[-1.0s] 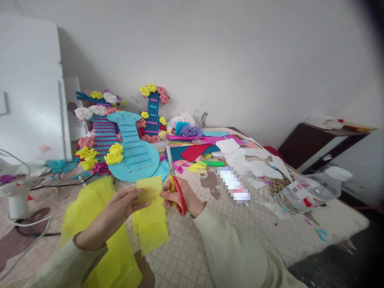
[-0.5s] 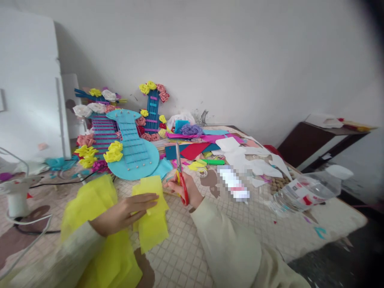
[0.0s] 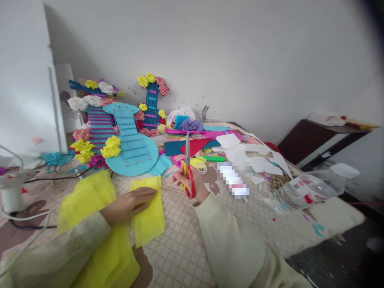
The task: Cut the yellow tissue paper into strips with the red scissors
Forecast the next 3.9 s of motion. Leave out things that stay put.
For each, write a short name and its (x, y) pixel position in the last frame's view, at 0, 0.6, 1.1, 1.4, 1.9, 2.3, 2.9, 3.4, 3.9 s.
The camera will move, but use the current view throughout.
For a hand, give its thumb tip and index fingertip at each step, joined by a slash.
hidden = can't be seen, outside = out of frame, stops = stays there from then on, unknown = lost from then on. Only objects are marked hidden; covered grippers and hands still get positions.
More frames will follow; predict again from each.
red and yellow handled scissors: (188, 167) (187, 179) (191, 184) (199, 183) (193, 201) (196, 210) stops
green utility knife: (214, 158) (214, 158) (214, 158) (214, 158) (214, 158) (214, 158) (221, 152) (169, 195) (147, 198)
left hand: (150, 207)/(158, 198) (148, 214)/(158, 190) (148, 214)/(158, 190) (149, 215)/(159, 190) (149, 216)/(157, 188) (149, 215)/(157, 187) (148, 216)/(157, 187) (151, 214)/(155, 180) (151, 215)/(157, 183)
right hand: (173, 174)/(181, 174) (186, 190)/(189, 187) (190, 187)/(192, 184) (199, 182)/(201, 179) (197, 198)/(200, 196) (211, 163)/(212, 159) (227, 148)/(228, 144) (183, 197)/(183, 187) (152, 200)/(158, 192)

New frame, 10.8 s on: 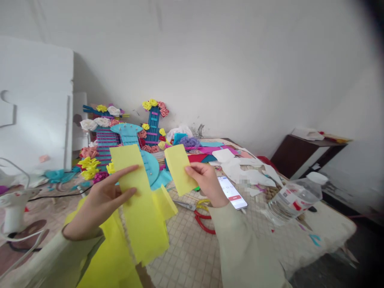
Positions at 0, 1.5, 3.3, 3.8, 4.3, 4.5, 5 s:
short yellow tissue paper piece: (180, 170) (169, 173) hidden hidden hidden hidden hidden
long yellow tissue paper strip: (139, 204) (167, 189) (164, 189) (158, 186) (158, 185) (154, 186) (151, 188)
left hand: (142, 184)/(140, 165) (159, 178)/(164, 171) (162, 178)/(164, 171) unknown
right hand: (184, 169)/(181, 171) (169, 159)/(170, 167) (162, 170)/(164, 176) (160, 181)/(164, 188) (160, 179)/(163, 189) (158, 183)/(161, 191) (157, 184)/(160, 193)

